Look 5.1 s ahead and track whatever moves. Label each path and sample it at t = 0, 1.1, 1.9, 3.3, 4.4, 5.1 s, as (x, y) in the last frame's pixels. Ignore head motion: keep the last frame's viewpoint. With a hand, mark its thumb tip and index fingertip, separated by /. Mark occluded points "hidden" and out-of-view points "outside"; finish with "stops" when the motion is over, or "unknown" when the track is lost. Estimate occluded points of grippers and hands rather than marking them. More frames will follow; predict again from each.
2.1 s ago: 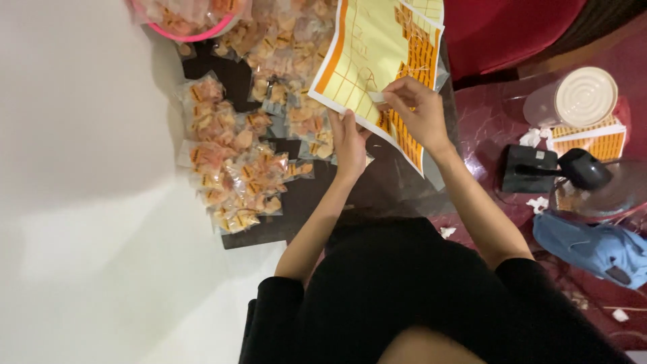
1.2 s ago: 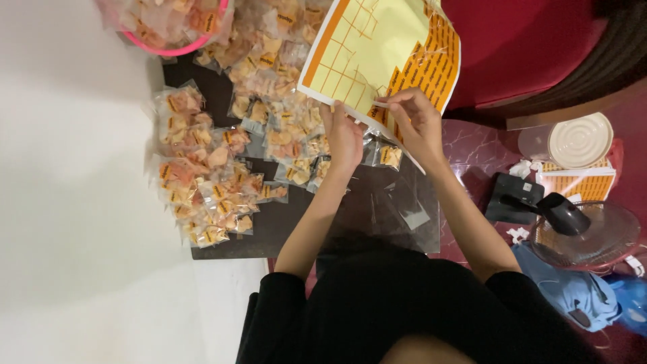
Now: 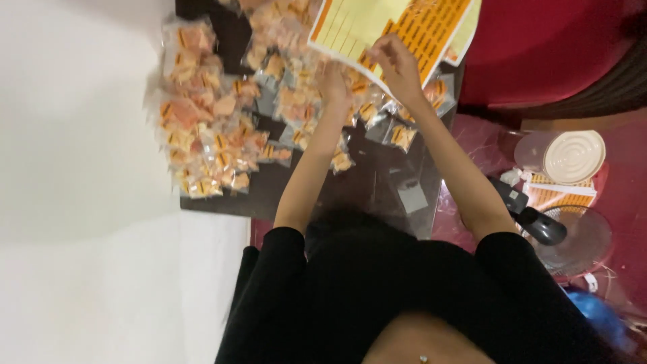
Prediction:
yellow sheet of orange labels: (394, 25) (426, 76) (443, 74) (375, 139) (373, 134) (386, 120)
small orange label sticker: (368, 61) hidden (420, 107) (379, 146) (343, 128) (376, 117)
left hand: (335, 64)/(329, 61) (373, 96)/(380, 97) (410, 88)/(433, 78) (311, 144)/(315, 135) (305, 150)/(302, 131) (350, 112)/(370, 96)
right hand: (371, 50)/(371, 53) (373, 110)/(374, 106) (432, 107)/(429, 106) (391, 154)/(384, 149) (340, 123)/(352, 122) (380, 109)/(379, 99)

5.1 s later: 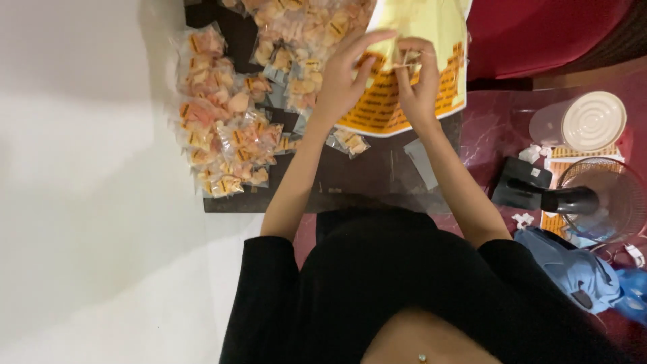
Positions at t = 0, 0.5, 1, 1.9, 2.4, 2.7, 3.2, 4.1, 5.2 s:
yellow sheet of orange labels: (409, 61) (364, 43) hidden hidden hidden hidden hidden hidden (338, 57)
small clear packet of pale chips: (353, 143) (353, 143) (353, 143) (348, 130) (277, 151) (258, 160) (263, 160) hidden hidden
clear packet of yellow chips: hidden (315, 124) (315, 124) (315, 124) (315, 124) (315, 124) (309, 121) (287, 114) (252, 118)
left hand: (375, 55)/(392, 36) (312, 31)/(286, 15) (332, 57)/(325, 40) (340, 144)/(332, 133) (278, 158)/(262, 150) (258, 166)/(243, 160) (283, 155)/(291, 148) (289, 142)/(290, 134) (284, 125)/(290, 118)
right hand: (401, 56)/(399, 44) (376, 45)/(383, 17) (378, 60)/(362, 46) (347, 135)/(359, 135) (280, 154)/(275, 141) (266, 152)/(256, 138) (307, 132)/(299, 130) (292, 118)/(294, 115) (312, 89)/(315, 80)

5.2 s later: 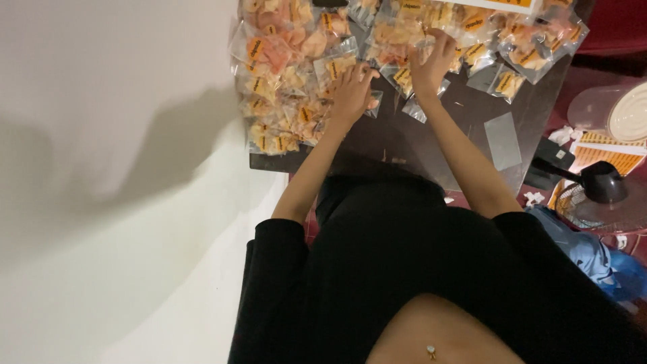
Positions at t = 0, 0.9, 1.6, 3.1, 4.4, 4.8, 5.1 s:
clear packet of reddish chips: (387, 57) (387, 57) (403, 73) (294, 87) stops
clear packet of light orange chips: hidden hidden (379, 51) (379, 51) (385, 50) (391, 66) (437, 47)
left hand: (367, 84)/(376, 76) (337, 88)/(360, 78) (392, 95)/(385, 69) (333, 84)/(340, 68) (390, 63)/(380, 50) (400, 75)/(401, 72) (409, 43)/(413, 44)
right hand: (413, 44)/(424, 34) (411, 59)/(424, 45) (406, 68)/(409, 65) (343, 94)/(335, 71) (408, 52)/(415, 40) (404, 71)/(406, 68) (450, 51)/(453, 50)

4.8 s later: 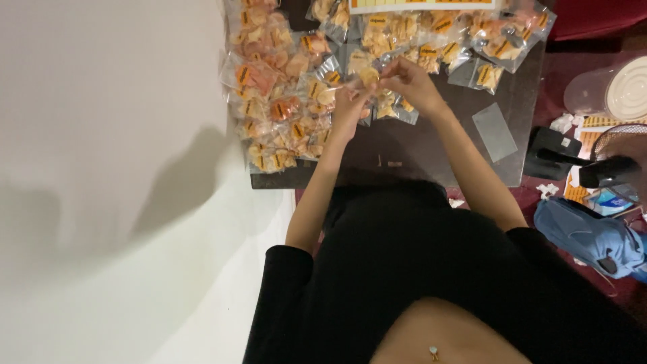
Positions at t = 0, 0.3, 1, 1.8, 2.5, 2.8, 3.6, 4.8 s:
clear packet of light orange chips: (368, 77) (410, 55) outside outside (407, 53) (397, 75) (375, 96) (382, 118)
orange chips label sticker: hidden hidden outside outside (399, 79) (362, 90) (377, 96) (383, 109)
left hand: (377, 84)/(379, 82) (384, 55)/(389, 57) outside outside (391, 76)/(393, 70) (353, 90)/(356, 83) (365, 102)/(367, 93) (371, 113)/(373, 105)
right hand: (381, 80)/(382, 76) (421, 56)/(425, 55) outside outside (411, 69)/(428, 25) (412, 67)/(420, 63) (385, 104)/(394, 90) (396, 105)/(399, 96)

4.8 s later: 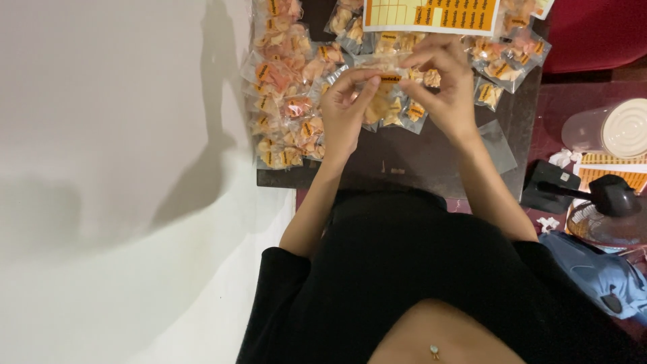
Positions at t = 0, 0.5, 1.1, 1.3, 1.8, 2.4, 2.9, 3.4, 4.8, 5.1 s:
clear packet of light orange chips: (388, 85) (384, 85) (385, 79) (386, 79) (389, 82) (372, 100) (369, 93) (326, 74) (258, 9) hidden
orange chips label sticker: (389, 78) (382, 84) (382, 83) (387, 80) (380, 90) (371, 101) (370, 95) (327, 71) hidden hidden
left hand: (378, 80)/(380, 74) (382, 93)/(374, 64) (390, 91)/(385, 67) (382, 83)/(386, 68) (380, 89)/(386, 77) (371, 102)/(370, 91) (360, 100)/(357, 90) (321, 83)/(293, 71) (250, 21)/(259, 14) (306, 6)/(324, 4)
right hand: (402, 76)/(405, 66) (395, 79)/(398, 80) (395, 75)/(398, 80) (396, 76)/(399, 80) (388, 84)/(406, 68) (380, 102)/(384, 92) (381, 110)/(381, 76) (350, 80)/(349, 55) (268, 9)/outside (317, 48)/(295, 28)

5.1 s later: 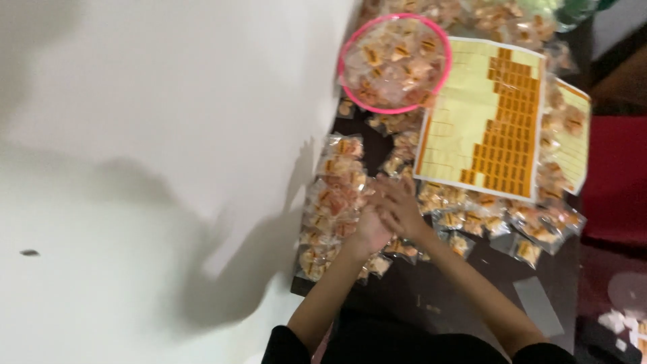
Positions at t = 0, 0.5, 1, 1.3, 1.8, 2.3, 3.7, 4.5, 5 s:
small clear packet of yellow chips: (432, 250) (432, 250) (432, 250) (431, 249) (431, 246) (436, 254) (377, 235) (363, 236) (370, 229)
small clear packet of orange and yellow chips: (459, 246) (459, 246) (459, 246) (459, 246) (459, 246) (458, 256) (389, 234) (375, 233) (385, 228)
left hand: (381, 184)/(396, 186) (536, 293)/(548, 262) (490, 242)/(511, 241) (460, 234)/(479, 232) (439, 258)/(439, 247) (440, 267)/(443, 256) (375, 248)/(358, 239) (378, 246)/(373, 236) (404, 224)/(417, 223)
right hand: (384, 214)/(368, 194) (535, 205)/(506, 210) (504, 275)/(488, 258) (507, 235)/(504, 225) (478, 265)/(480, 258) (463, 261)/(471, 263) (395, 233)/(391, 234) (377, 230)/(371, 216) (423, 222)/(422, 217)

